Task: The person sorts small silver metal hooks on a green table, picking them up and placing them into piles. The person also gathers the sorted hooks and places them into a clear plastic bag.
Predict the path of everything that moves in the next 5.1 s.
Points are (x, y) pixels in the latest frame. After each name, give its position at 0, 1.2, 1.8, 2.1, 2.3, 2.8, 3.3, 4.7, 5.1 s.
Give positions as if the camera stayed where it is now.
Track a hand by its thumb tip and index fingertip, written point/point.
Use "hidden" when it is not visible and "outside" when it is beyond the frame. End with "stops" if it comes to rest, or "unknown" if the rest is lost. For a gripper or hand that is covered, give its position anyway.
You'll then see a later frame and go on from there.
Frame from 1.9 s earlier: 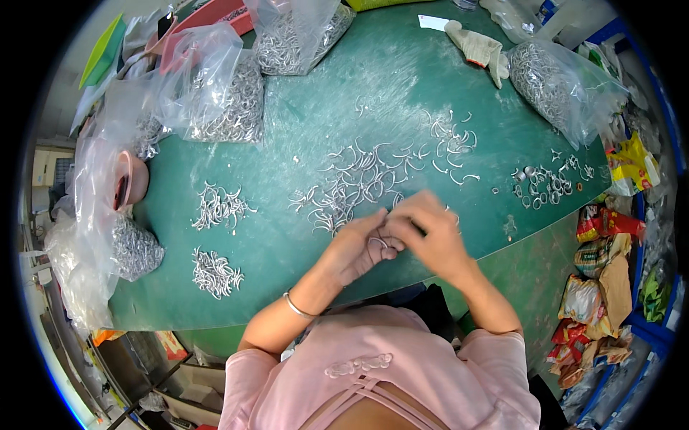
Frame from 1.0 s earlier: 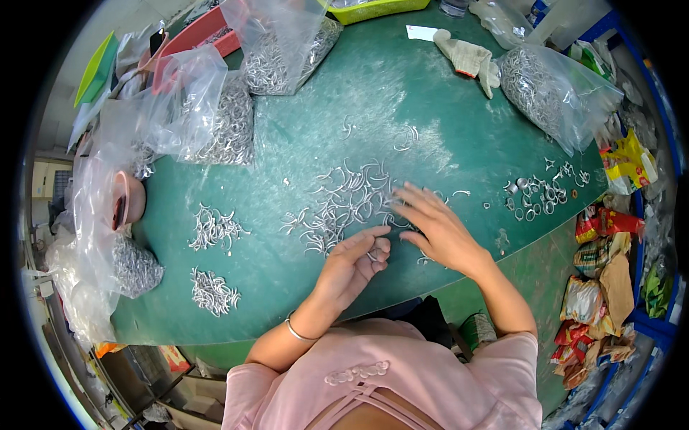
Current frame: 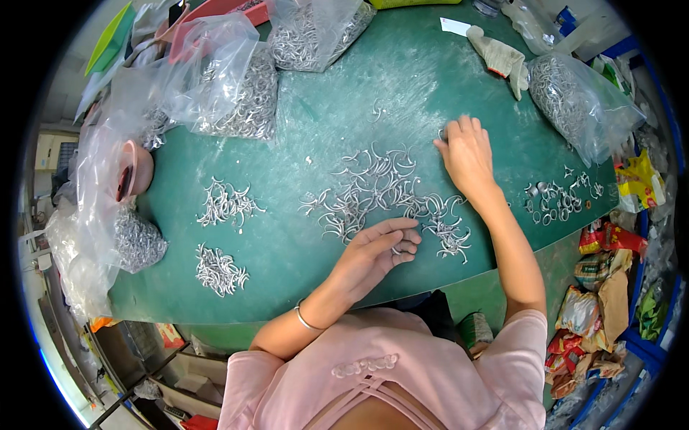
handful of silver metal hooks: (396, 250) (361, 259) (359, 202) (358, 175) (332, 215) (351, 261) (361, 250) (336, 282) (344, 267)
left hand: (396, 232)/(413, 223) (364, 242)/(381, 234) (393, 188)/(382, 177) (377, 180)/(372, 184) (321, 202)/(343, 207) (352, 237)/(375, 232) (354, 222)/(379, 226) (340, 265)/(360, 254) (338, 243)/(356, 234)
right hand: (439, 145)/(451, 138) (457, 156)/(455, 144) (428, 191)/(430, 179) (415, 200)/(417, 187) (388, 214)/(392, 203) (403, 207)/(405, 203) (396, 224)/(397, 222) (371, 196)/(372, 187) (365, 202)/(374, 194)

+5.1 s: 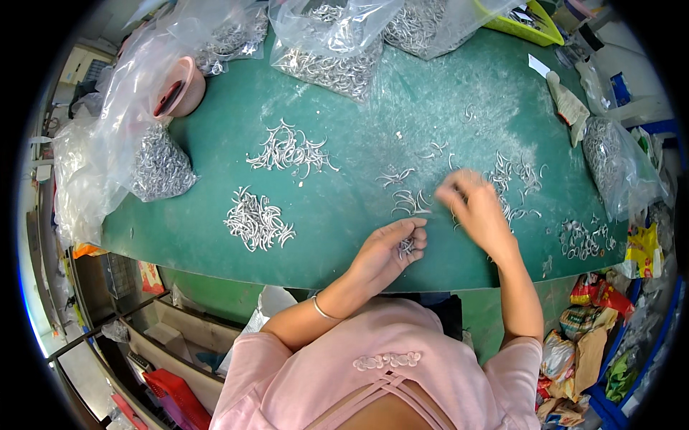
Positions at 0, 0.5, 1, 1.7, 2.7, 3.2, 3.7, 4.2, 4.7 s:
handful of silver metal hooks: (406, 247) (406, 242) (403, 238) (401, 247) (393, 259) (395, 260) (399, 253) (397, 251) (392, 253)
left hand: (409, 223)/(425, 220) (408, 217)/(427, 215) (403, 213)/(423, 207) (406, 237)/(423, 217) (403, 230)/(421, 228) (406, 238)/(420, 231) (404, 234)/(421, 223) (399, 229)/(419, 222) (392, 226)/(410, 224)
right hand: (443, 192)/(452, 187) (441, 170)/(445, 163) (440, 185)/(444, 183) (440, 161)/(446, 157) (428, 208)/(431, 197) (438, 196)/(442, 190) (436, 214)/(436, 212) (429, 231)/(431, 226) (421, 231)/(424, 217)

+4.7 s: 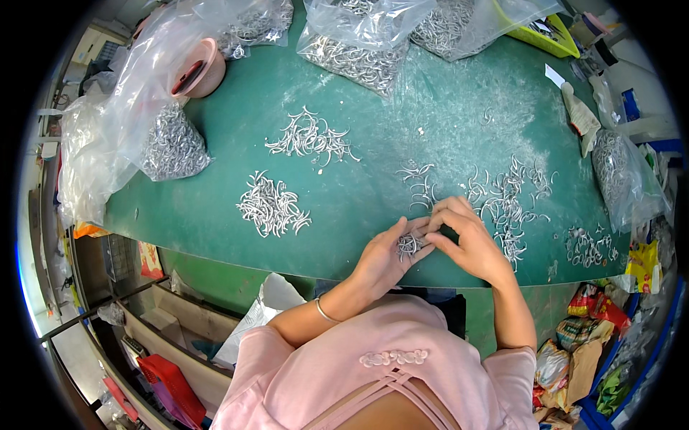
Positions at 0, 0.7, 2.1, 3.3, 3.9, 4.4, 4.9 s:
handful of silver metal hooks: (408, 246) (394, 253) (393, 250) (407, 249) (416, 251) (414, 253) (447, 251)
loose pile of silver metal hooks: (504, 200) (504, 200) (507, 198) (470, 202) stops
left hand: (411, 219)/(428, 219) (405, 225)/(420, 225) (401, 228)/(413, 222) (416, 228)/(425, 222) (425, 231)/(435, 226) (425, 233)/(435, 228) (457, 229)/(470, 225)
right hand: (439, 226)/(443, 213) (451, 190)/(455, 171) (492, 212)/(500, 204) (494, 209)/(498, 198) (493, 187)/(492, 178) (502, 201)/(504, 194) (493, 222)/(496, 219)

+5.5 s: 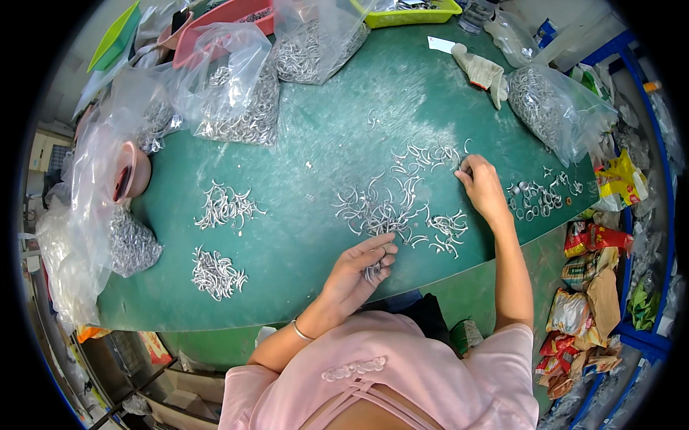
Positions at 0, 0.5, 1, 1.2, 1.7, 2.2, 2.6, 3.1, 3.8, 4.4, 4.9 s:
handful of silver metal hooks: (372, 271) (381, 258) (377, 269) (370, 273) (357, 278) (353, 277) (356, 278) (359, 278) (368, 277) (364, 274) (358, 279)
left hand: (378, 244)/(391, 236) (391, 234)/(408, 232) (383, 246)/(398, 246) (375, 248)/(392, 253) (365, 255)/(378, 254) (361, 255)/(373, 252) (363, 256)/(376, 253) (368, 256)/(381, 253) (374, 255)/(387, 253) (371, 250)/(385, 258) (367, 253)/(380, 261)
right hand: (460, 173)/(468, 170) (451, 165)/(458, 157) (404, 221)/(408, 170) (387, 215)/(386, 196) (407, 233)/(403, 197) (458, 182)/(459, 170) (444, 203)/(454, 187) (435, 201)/(440, 199) (423, 199)/(429, 193) (399, 210)/(407, 198) (402, 216)/(401, 196)

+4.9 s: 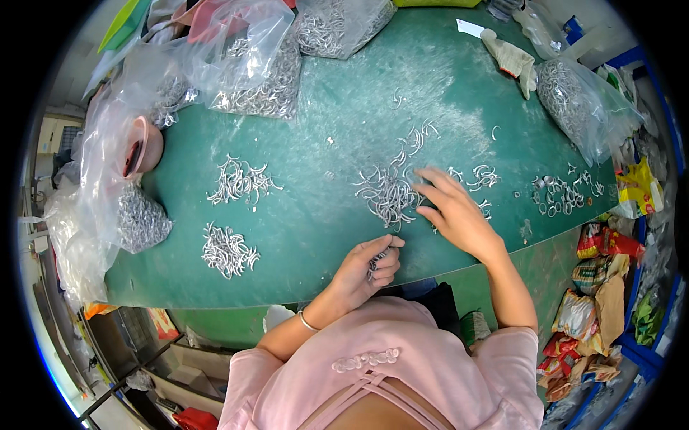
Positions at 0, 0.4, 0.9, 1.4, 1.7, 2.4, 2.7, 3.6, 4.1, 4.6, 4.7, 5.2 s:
handful of silver metal hooks: (376, 262) (377, 264) (375, 260) (367, 268) (365, 267) (374, 265) (381, 244) (373, 262) (369, 261) stops
loose pile of silver metal hooks: (390, 192) (390, 192) (388, 196) (432, 177) (436, 173) (436, 173) (436, 173) (436, 173) (422, 182) (410, 187) (413, 196) (421, 198)
left hand: (388, 236)/(401, 245) (388, 238)/(401, 250) (378, 227)/(392, 241) (376, 234)/(371, 265) (375, 234)/(371, 262) (376, 233)/(394, 247) (380, 216)/(402, 211) (382, 233)/(398, 240) (379, 233)/(394, 240) stops
right hand: (426, 200)/(426, 179) (430, 186)/(433, 177) (405, 219)/(406, 198) (443, 170)/(441, 156) (475, 155)/(471, 143) (427, 185)/(430, 179) (415, 212)/(414, 206) (409, 213)/(407, 186) (430, 192)/(429, 182) (415, 204)/(412, 176) (425, 207)/(418, 183) (417, 149)/(421, 141)

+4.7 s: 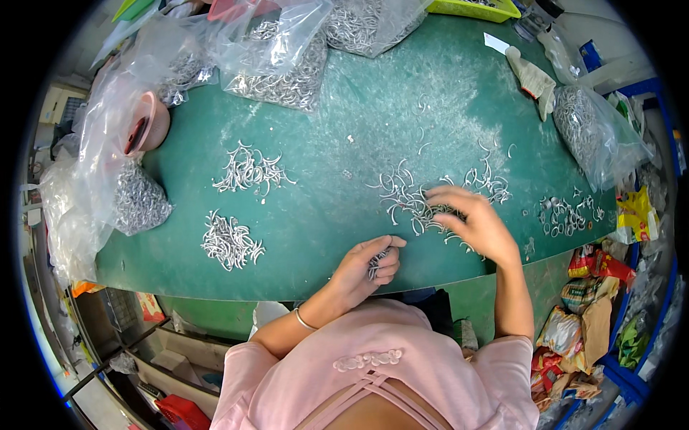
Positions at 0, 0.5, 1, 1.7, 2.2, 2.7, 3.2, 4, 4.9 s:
handful of silver metal hooks: (376, 263) (379, 262) (379, 256) (390, 255) (389, 259) (383, 260) (382, 259) (380, 258) (375, 255)
loose pile of silver metal hooks: (428, 204) (432, 207) (432, 207) (432, 207) (413, 191) stops
left hand: (388, 237)/(404, 245) (390, 235)/(405, 244) (390, 227)/(406, 234) (403, 226)/(416, 238) (399, 231)/(412, 242) (393, 233)/(408, 242) (393, 233)/(406, 242) (389, 232)/(404, 243) (382, 226)/(398, 231)
right hand: (439, 217)/(435, 192) (435, 158)/(441, 151) (425, 169)/(438, 165) (481, 183)/(488, 171) (437, 212)/(441, 192) (504, 177)/(506, 170) (474, 187)/(481, 184) (447, 185)/(453, 179) (390, 185)/(384, 184)

